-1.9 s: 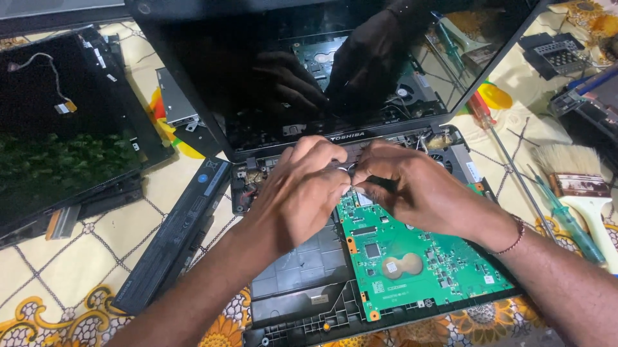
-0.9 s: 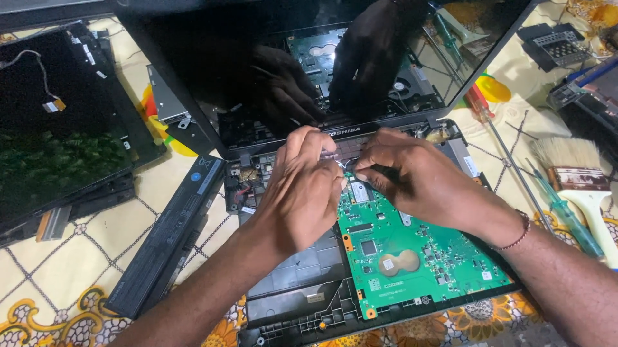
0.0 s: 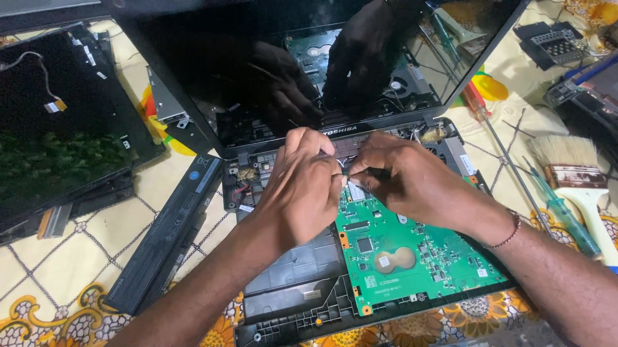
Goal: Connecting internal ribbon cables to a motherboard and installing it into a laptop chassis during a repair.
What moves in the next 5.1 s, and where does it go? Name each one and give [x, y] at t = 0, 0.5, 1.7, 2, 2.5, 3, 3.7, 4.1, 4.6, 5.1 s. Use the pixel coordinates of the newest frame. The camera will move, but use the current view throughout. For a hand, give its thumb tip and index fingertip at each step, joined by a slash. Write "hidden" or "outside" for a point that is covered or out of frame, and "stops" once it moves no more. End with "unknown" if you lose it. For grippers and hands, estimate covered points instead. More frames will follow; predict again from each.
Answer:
green-handled tester screwdriver: [560, 211] [560, 211] [560, 211] [560, 211] [560, 211] [560, 211] [560, 211] [613, 232] [538, 213] [346, 182]
thin white and black antenna wires: [345, 164] [345, 164] [347, 172] [346, 169] [356, 162] [355, 162] [359, 162] [358, 165] [356, 161] [351, 171]
left hand: [336, 179]/[330, 184] [339, 178]/[331, 182] [337, 184]/[336, 192] [333, 185]/[332, 195] [328, 187]/[325, 198] [325, 186]/[320, 196] [332, 175]/[324, 193] [340, 179]/[338, 189] [327, 179]/[325, 189] [334, 180]/[338, 159]
right hand: [357, 181]/[347, 179] [374, 192]/[346, 190] [374, 193]/[341, 190] [383, 193]/[340, 190] [444, 115]/[422, 108] [521, 79]/[510, 75] [505, 126]/[524, 145] [565, 192]/[581, 199] [519, 204]/[512, 174] [360, 185]/[351, 167]

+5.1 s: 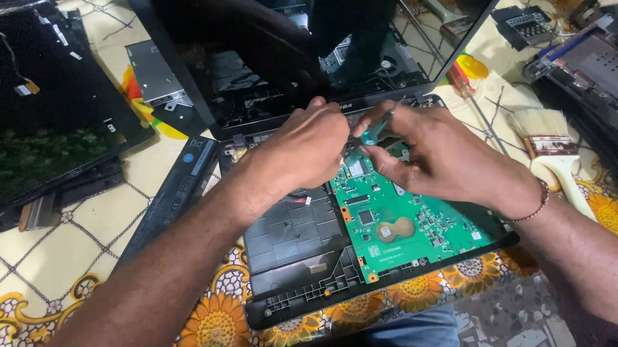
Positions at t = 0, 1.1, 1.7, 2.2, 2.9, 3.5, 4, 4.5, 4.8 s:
green-handled tester screwdriver: [373, 133] [357, 130] [357, 132] [352, 131] [400, 104] [412, 99] [420, 101] [427, 101] [424, 106]
thin white and black antenna wires: [350, 147] [343, 148] [340, 152] [338, 150] [324, 145] [325, 146] [324, 147] [335, 143] [353, 139]
left hand: [334, 156]/[336, 136] [330, 158]/[326, 159] [330, 165]/[319, 169] [328, 159]/[322, 161] [325, 152]/[333, 151] [320, 198]/[316, 203] [334, 206]/[320, 216] [320, 180]/[328, 181] [343, 163]/[343, 166]
right hand: [366, 153]/[357, 136] [356, 157]/[348, 140] [354, 158]/[368, 157] [358, 155]/[364, 158] [384, 129]/[383, 111] [392, 120]/[393, 104] [395, 121]/[396, 107] [396, 123]/[399, 107] [394, 131]/[397, 112]

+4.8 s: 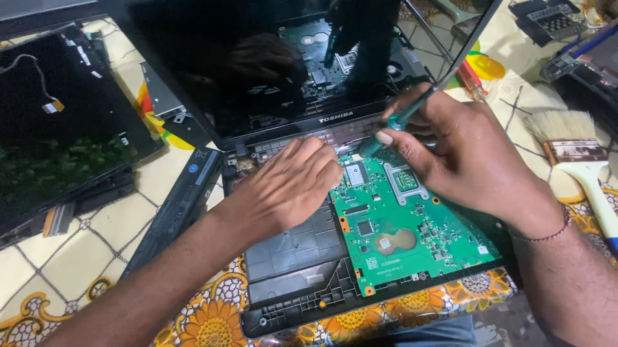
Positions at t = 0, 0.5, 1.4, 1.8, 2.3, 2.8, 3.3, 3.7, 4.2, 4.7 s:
green-handled tester screwdriver: [396, 121] [391, 130] [392, 152] [386, 159] [384, 117] [389, 132] [389, 133] [383, 135] [379, 136] [379, 142]
left hand: [332, 174]/[333, 177] [333, 176]/[338, 184] [347, 185]/[347, 165] [340, 181]/[344, 175] [330, 188]/[327, 193] [323, 187]/[330, 190] [326, 187]/[331, 191] [323, 189]/[330, 190] [315, 189]/[330, 191] [312, 185]/[328, 190]
right hand: [386, 141]/[389, 122] [381, 146]/[381, 128] [361, 180]/[357, 184] [356, 180]/[367, 181] [372, 146]/[364, 158] [367, 143]/[371, 151] [366, 142]/[369, 150] [361, 146]/[362, 155] [357, 148]/[359, 157] [359, 151]/[360, 162]

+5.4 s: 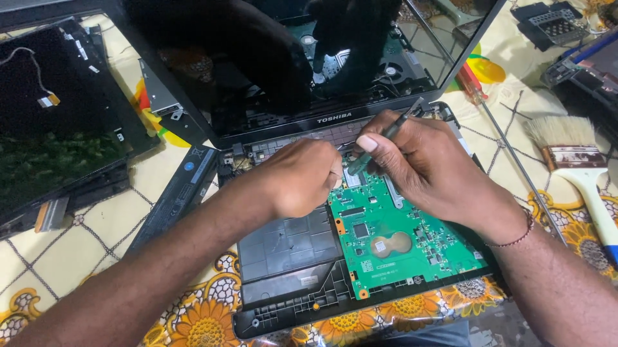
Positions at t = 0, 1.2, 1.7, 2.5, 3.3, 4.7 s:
green-handled tester screwdriver: [385, 135] [371, 151] [362, 161] [349, 163] [589, 75] [510, 141]
thin white and black antenna wires: [341, 149] [340, 153] [342, 149] [335, 152] [315, 161] [315, 161]
left hand: [325, 180]/[327, 196] [337, 176]/[326, 182] [334, 177]/[329, 181] [325, 179]/[324, 184] [278, 160]/[274, 180] [231, 242]/[238, 248]
right hand: [364, 142]/[365, 155] [352, 163]/[354, 167] [343, 172]/[372, 183] [329, 180]/[360, 190] [557, 42]/[564, 57] [328, 190]/[332, 200]

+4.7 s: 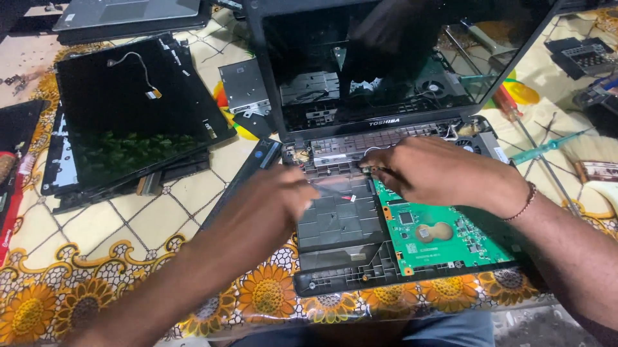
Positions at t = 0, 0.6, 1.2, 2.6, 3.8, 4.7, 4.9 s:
red and black power cable with white plug: [348, 198] [347, 196] [356, 166] [356, 171] [362, 169] stops
left hand: [306, 207]/[310, 214] [343, 197]/[348, 201] [352, 172]/[353, 173] [352, 171]/[351, 181] [352, 171]/[345, 183] [339, 178]/[341, 178] [348, 169]/[338, 184]
right hand: [384, 176]/[385, 187] [387, 171]/[375, 159] [396, 162]/[382, 154] [401, 167]/[390, 171] [394, 171]/[381, 171] stops

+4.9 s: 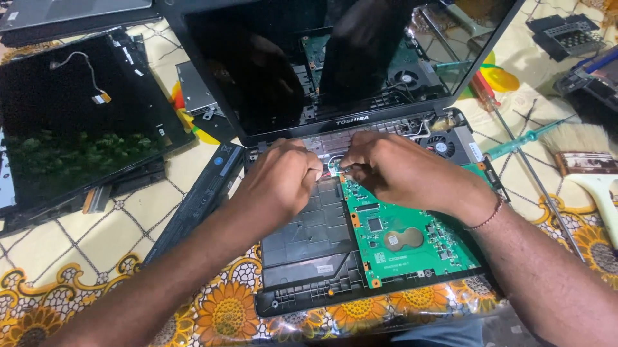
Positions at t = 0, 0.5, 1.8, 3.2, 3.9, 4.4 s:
left hand: [310, 175]/[299, 193] [315, 177]/[307, 191] [322, 175]/[322, 188] unknown
right hand: [358, 175]/[347, 177] [360, 177]/[345, 172] [352, 173]/[351, 185] [540, 238]/[535, 243] [531, 235]/[536, 261] [534, 239]/[551, 281]

